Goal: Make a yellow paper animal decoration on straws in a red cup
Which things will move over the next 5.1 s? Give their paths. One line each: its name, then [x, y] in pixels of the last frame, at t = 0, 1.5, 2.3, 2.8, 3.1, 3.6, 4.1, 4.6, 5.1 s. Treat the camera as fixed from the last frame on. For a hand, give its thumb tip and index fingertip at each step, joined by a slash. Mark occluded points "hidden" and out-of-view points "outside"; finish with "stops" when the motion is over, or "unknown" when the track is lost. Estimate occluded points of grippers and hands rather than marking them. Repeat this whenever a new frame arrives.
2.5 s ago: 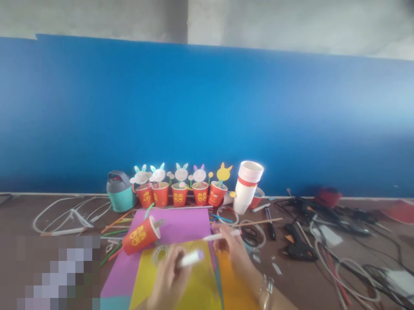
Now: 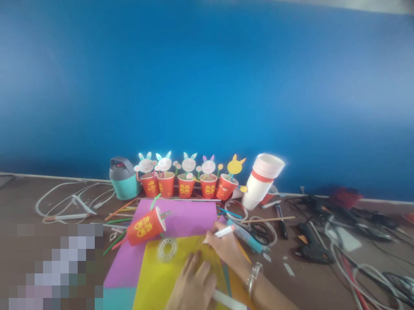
white marker with pink end: [220, 234] hidden hidden [217, 236] [227, 229] [227, 235] stops

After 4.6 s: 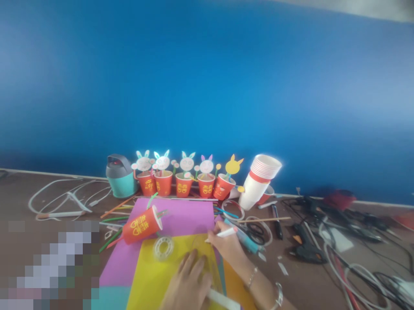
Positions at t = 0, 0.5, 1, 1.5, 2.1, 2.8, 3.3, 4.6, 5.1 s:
white marker with pink end: [222, 234] [222, 235] [222, 234] [222, 235] [222, 234] [222, 234] [222, 234] [222, 234] [237, 223]
white marker with purple end: [223, 301] [222, 300] [223, 301] [223, 301] [223, 301] [223, 301] [223, 301] [222, 300] [201, 294]
left hand: [207, 289]/[207, 277] [206, 286]/[207, 277] [206, 290]/[207, 276] [206, 289]/[207, 276] [206, 289]/[208, 276] [206, 288]/[207, 276] [207, 289]/[208, 276] [206, 284]/[208, 277] [199, 278]/[204, 291]
right hand: [208, 232]/[215, 238] [210, 233]/[216, 237] [210, 233]/[217, 236] [211, 232]/[217, 236] [211, 231]/[217, 236] [210, 232]/[217, 236] [209, 231]/[216, 236] [211, 232]/[217, 236] [224, 212]/[232, 227]

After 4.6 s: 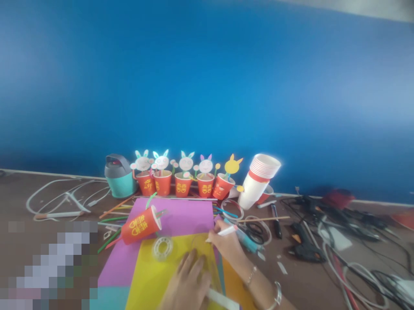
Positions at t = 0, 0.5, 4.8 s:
white marker with pink end: [222, 233] [237, 222] [228, 267]
white marker with purple end: [222, 300] [201, 293] hidden
left hand: [206, 283]/[207, 277] [198, 278]/[203, 291] outside
right hand: [210, 231]/[216, 235] [223, 211]/[232, 226] [214, 261]/[221, 270]

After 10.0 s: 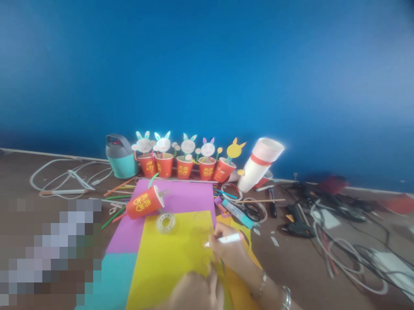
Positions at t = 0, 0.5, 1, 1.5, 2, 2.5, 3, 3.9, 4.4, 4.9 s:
white marker with pink end: [224, 240] [240, 231] [230, 245] [227, 245] [226, 245] [224, 245] [227, 246] stops
white marker with purple end: hidden [228, 304] [224, 308] outside stops
left hand: [212, 290]/[213, 277] [217, 285]/[214, 265] [211, 292]/[208, 280] stops
right hand: [212, 236]/[219, 243] [226, 219]/[230, 237] [211, 237]/[223, 246] [211, 240]/[221, 247] [211, 241]/[221, 247] [208, 241]/[219, 248] [212, 245]/[221, 248] [213, 240]/[222, 247] [213, 243]/[222, 248] [213, 238]/[222, 245]

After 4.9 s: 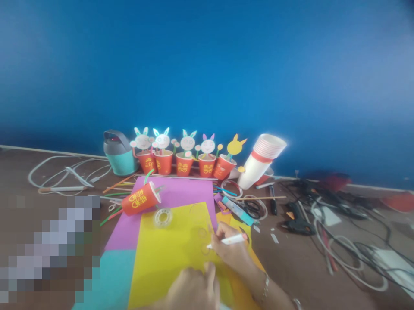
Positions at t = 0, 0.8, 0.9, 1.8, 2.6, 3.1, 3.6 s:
white marker with pink end: [228, 241] [227, 241] [227, 241] [226, 241] [226, 241] [225, 241] [233, 231]
right hand: [213, 235]/[222, 242] [211, 237]/[220, 244] [211, 238]/[221, 244] [209, 235]/[219, 243] [208, 234]/[217, 243] [208, 235]/[217, 243] [216, 226]/[223, 236]

